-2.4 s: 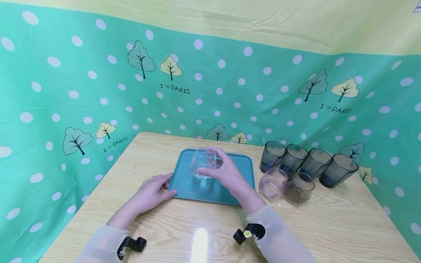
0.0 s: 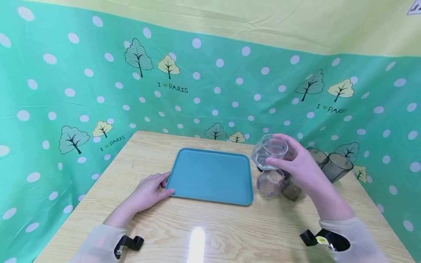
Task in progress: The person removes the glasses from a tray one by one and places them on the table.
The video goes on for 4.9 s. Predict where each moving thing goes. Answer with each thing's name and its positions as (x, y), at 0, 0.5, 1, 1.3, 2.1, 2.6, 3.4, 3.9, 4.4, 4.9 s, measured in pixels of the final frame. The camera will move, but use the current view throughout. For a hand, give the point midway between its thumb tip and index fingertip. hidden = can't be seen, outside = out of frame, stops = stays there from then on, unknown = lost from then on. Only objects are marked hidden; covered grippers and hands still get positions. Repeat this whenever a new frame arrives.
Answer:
clear faceted glass: (269, 152) (288, 153) (305, 155) (314, 157) (329, 163) (334, 171) (334, 180) (328, 186) (322, 188) (320, 188)
right hand: (269, 147) (289, 147) (307, 149) (316, 151) (331, 158) (336, 165) (337, 176) (329, 181) (324, 182) (321, 182)

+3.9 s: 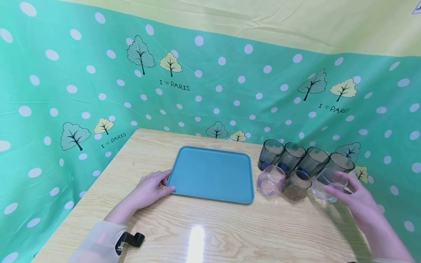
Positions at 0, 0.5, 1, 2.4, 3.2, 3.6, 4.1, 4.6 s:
clear faceted glass: (329, 186) (323, 187) (321, 188) (320, 188) stops
right hand: (330, 181) (325, 181) (322, 182) (321, 182) (321, 183) (328, 178) (329, 171) (320, 166)

